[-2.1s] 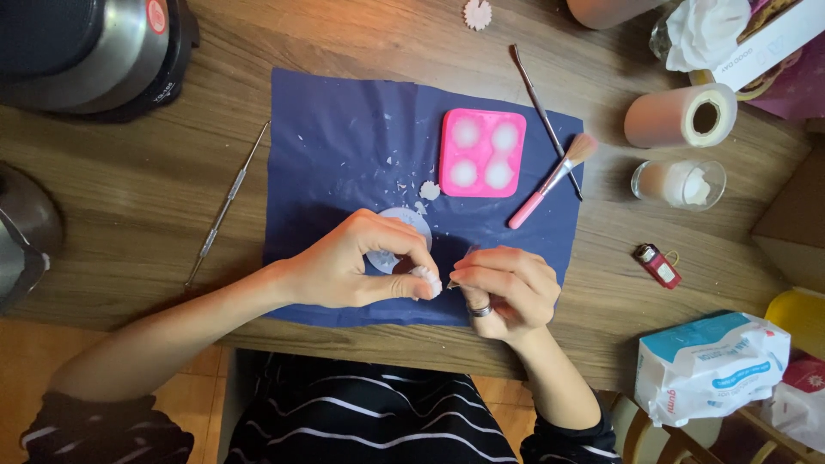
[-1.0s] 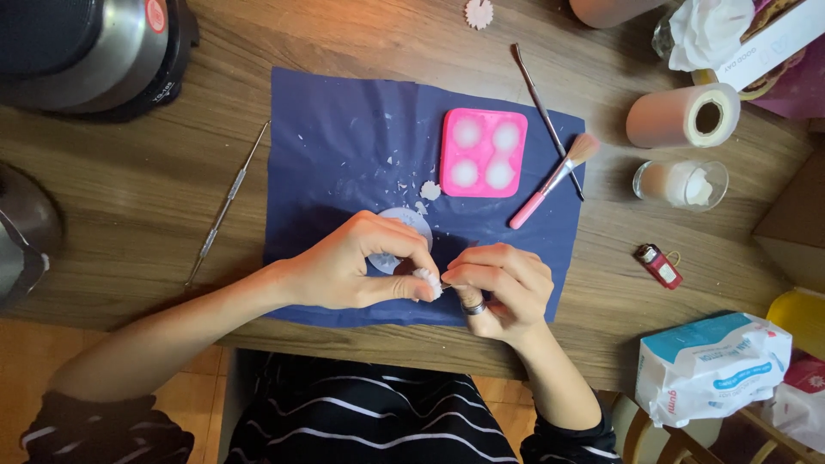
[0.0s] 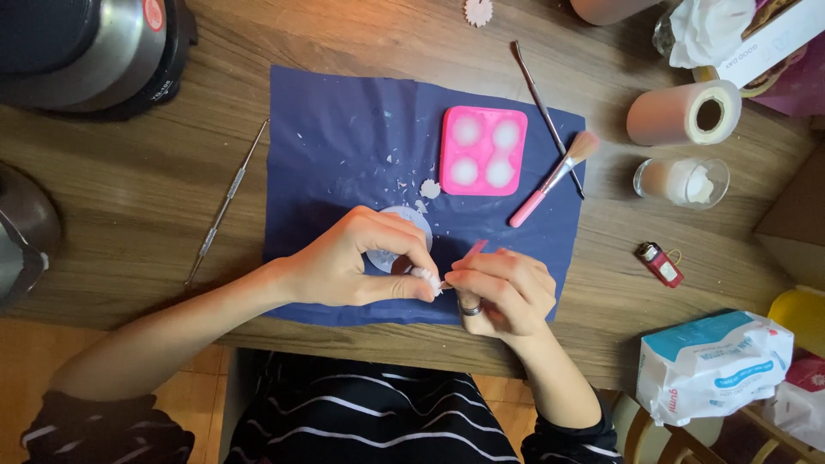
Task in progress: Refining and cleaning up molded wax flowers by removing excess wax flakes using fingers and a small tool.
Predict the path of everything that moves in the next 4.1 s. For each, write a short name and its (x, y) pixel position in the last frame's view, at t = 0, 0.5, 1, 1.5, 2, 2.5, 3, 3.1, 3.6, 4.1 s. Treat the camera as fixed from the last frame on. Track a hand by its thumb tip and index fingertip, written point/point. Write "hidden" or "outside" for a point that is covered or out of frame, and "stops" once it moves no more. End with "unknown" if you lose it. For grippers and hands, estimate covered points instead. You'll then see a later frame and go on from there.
white wax flower: (429, 280) (428, 288) (429, 287) (429, 277) (431, 278) (431, 276) (433, 277) (432, 277) (427, 261) (426, 242)
small flat metal blade: (465, 260) (463, 259) (468, 257) (470, 261) (446, 275) (446, 275) hidden hidden hidden (460, 249)
left hand: (441, 296)/(425, 293) (443, 304)/(431, 300) (442, 302)/(437, 299) (439, 291)/(429, 291) (441, 277)/(422, 290) (440, 276)/(426, 290) (442, 273)/(426, 285) (440, 272)/(423, 287) (437, 264)/(424, 272) (433, 245)/(437, 242)
right hand: (455, 274)/(451, 280) (468, 284)/(453, 277) (461, 288)/(447, 279) (468, 268)/(460, 275) (451, 261)/(444, 268) (447, 263)/(444, 268) (445, 261)/(442, 272) (445, 261)/(442, 272) (460, 270)/(457, 268) (465, 238)/(461, 240)

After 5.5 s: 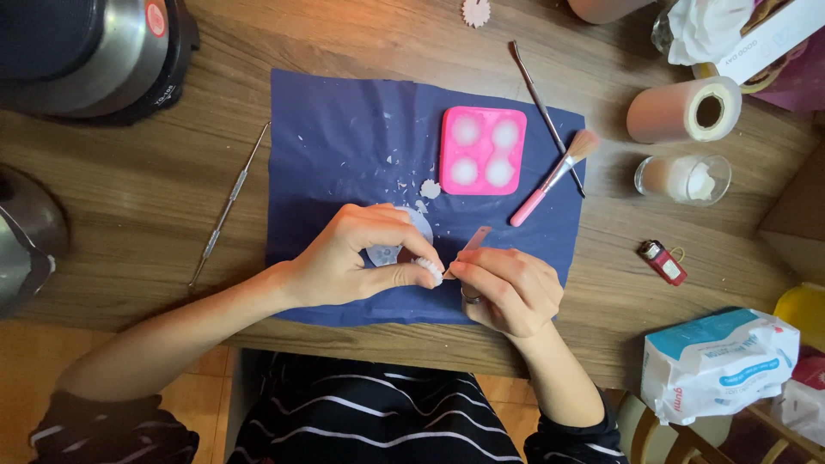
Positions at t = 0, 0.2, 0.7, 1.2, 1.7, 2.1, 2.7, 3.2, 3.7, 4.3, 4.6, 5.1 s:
white wax flower: (431, 269) (430, 270) (432, 278) (432, 279) (431, 279) (431, 280) (431, 278) (428, 277) (428, 276) (422, 233) (423, 214) (426, 227)
small flat metal blade: (468, 250) (468, 250) (468, 251) (472, 257) (467, 256) (468, 256) (447, 284) (447, 281) (447, 280) (463, 253) (441, 236) hidden
left hand: (441, 282)/(444, 271) (441, 282)/(445, 272) (443, 291)/(441, 285) (442, 291)/(441, 288) (441, 289)/(439, 288) (442, 290)/(438, 288) (442, 291)/(439, 289) (440, 287)/(438, 282) (439, 287)/(437, 281) (430, 238)/(440, 222) (426, 231)/(436, 196) (432, 237)/(436, 209)
right hand: (466, 255)/(452, 266) (466, 258)/(454, 267) (467, 272)/(456, 268) (470, 265)/(454, 275) (469, 265)/(450, 275) (467, 266)/(451, 277) (456, 269)/(450, 280) (461, 268)/(453, 275) (460, 267)/(451, 277) (467, 251)/(466, 249) (448, 231)/(447, 235) (415, 256)/(436, 270)

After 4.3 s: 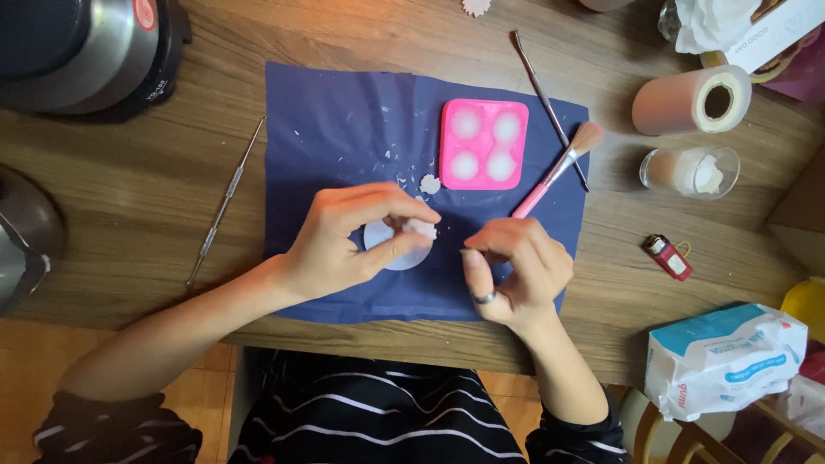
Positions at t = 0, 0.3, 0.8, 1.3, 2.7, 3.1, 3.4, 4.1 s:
white wax flower: (421, 229) (423, 210) (426, 223) (425, 230) (406, 187) (413, 189) (422, 198) (423, 212)
small flat metal blade: (464, 249) (442, 231) hidden hidden (435, 270) stops
pink-handled makeup brush: (556, 173) (556, 173) (556, 173) (556, 173) (578, 190) (483, 257) (484, 259) (484, 271)
left hand: (430, 234)/(440, 218) (426, 227)/(436, 191) (432, 233)/(436, 205) (432, 239)/(440, 213) (417, 200)/(407, 180) (412, 197)/(420, 180) (420, 207)/(432, 186) (428, 219)/(438, 203)
right hand: (468, 248)/(468, 245) (449, 226)/(448, 230) (415, 252)/(437, 266) (410, 255)/(435, 268) (532, 194)/(553, 194) (479, 259)/(485, 242) (482, 259)/(475, 242) (478, 264)/(474, 244)

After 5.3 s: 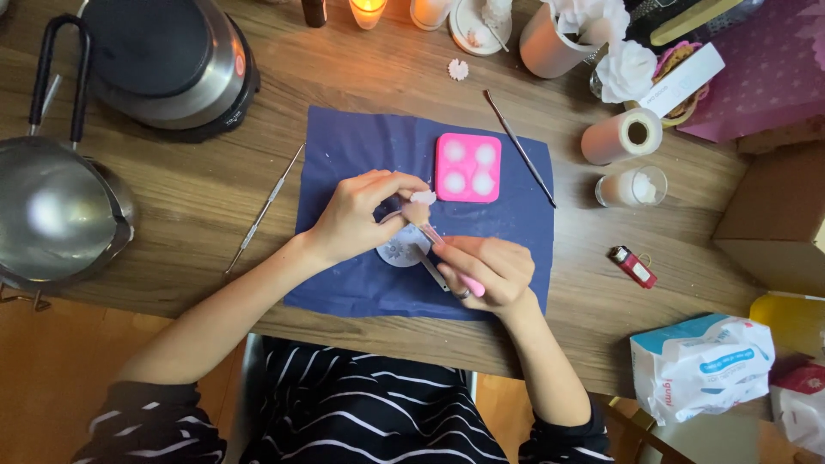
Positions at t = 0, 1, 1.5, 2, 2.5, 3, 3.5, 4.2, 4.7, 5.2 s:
white wax flower: (423, 197) (427, 200) (423, 200) (420, 203) (417, 202) (423, 197) (428, 202) (423, 203) (422, 203) (428, 213)
pink-handled makeup brush: (441, 247) (448, 242) (483, 230) (485, 229) (497, 220) (483, 224) (482, 230) (480, 226) (482, 230) (498, 207)
left hand: (415, 207)/(424, 191) (415, 209)/(426, 177) (419, 205)/(422, 179) (415, 210)/(421, 177) (416, 211)/(421, 179) (428, 203)/(441, 183) (421, 204)/(448, 198) (420, 195)/(449, 196) (419, 195)/(448, 197) (426, 218)/(443, 205)
right hand: (441, 262)/(434, 251) (453, 261)/(443, 245) (488, 239)/(481, 236) (488, 239)/(482, 232) (474, 220)/(492, 249) (491, 231)/(480, 224) (478, 237)/(474, 225) (476, 241)/(472, 223) (484, 239)/(476, 229) (497, 220)/(494, 209)

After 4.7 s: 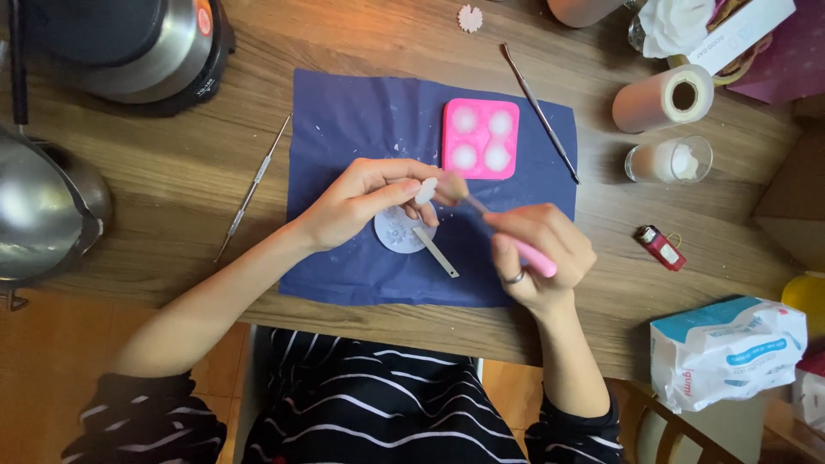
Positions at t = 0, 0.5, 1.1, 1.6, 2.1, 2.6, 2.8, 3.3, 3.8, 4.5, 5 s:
white wax flower: (427, 191) (434, 200) (418, 170) (419, 172) (421, 180) (425, 192) (422, 201) (418, 196) (423, 180) (429, 204) (435, 216)
small flat metal blade: (436, 253) (436, 253) (436, 253) (426, 242) (441, 228) (450, 209) (449, 211) (454, 217) (457, 214) (459, 223) (456, 225)
pink-handled makeup brush: (496, 226) (515, 198) (513, 179) stops
left hand: (423, 183)/(456, 183) (431, 207)/(450, 191) (415, 182)/(424, 151) (418, 178)/(425, 154) (422, 197)/(425, 161) (433, 202)/(430, 174) (435, 210)/(425, 181) (425, 214)/(417, 176) (420, 194)/(428, 170) (427, 210)/(433, 191) (433, 223)/(441, 205)
right hand: (498, 234)/(489, 219) (513, 210)/(509, 196) (513, 201)/(520, 205) (422, 254)/(441, 246) (438, 236)/(445, 235) (453, 214)/(457, 211) (451, 214)/(454, 213) (452, 222)/(455, 221) (455, 219)/(459, 216) (461, 216)/(461, 217) (462, 214)/(459, 219)

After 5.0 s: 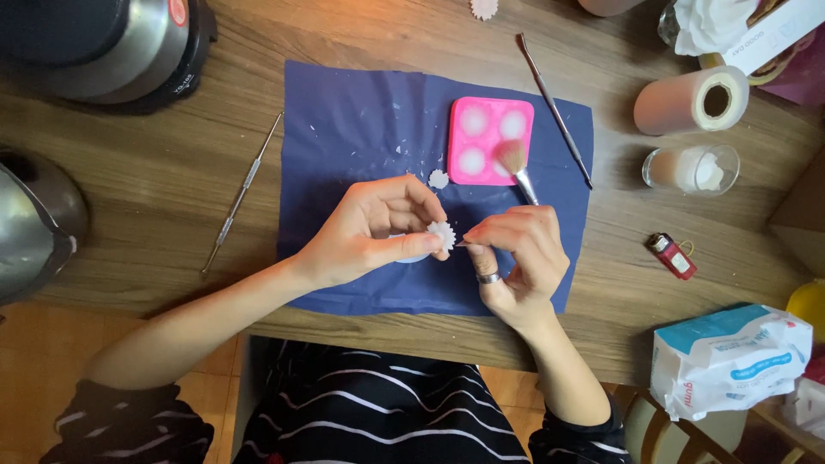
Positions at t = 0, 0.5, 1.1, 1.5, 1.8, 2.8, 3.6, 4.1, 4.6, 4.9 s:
small flat metal blade: (463, 242) (462, 245) (460, 246) (459, 248) (468, 260) (474, 242) (469, 250) (466, 250) (469, 247) (472, 235)
left hand: (439, 243)/(447, 223) (441, 245)/(449, 228) (441, 246)/(449, 227) (441, 247)/(450, 228) (439, 240)/(446, 218) (442, 241)/(454, 214) (448, 279)/(462, 238) (446, 273)/(458, 234) (451, 274)/(465, 236) (444, 240)/(465, 231)
right hand: (470, 235)/(466, 238) (467, 236)/(466, 240) (465, 237)/(462, 243) (461, 242)/(458, 248) (469, 259)/(466, 260) (475, 236)/(474, 238) (470, 246)/(466, 248) (468, 244)/(467, 248) (472, 249)/(471, 250) (472, 238)/(471, 239)

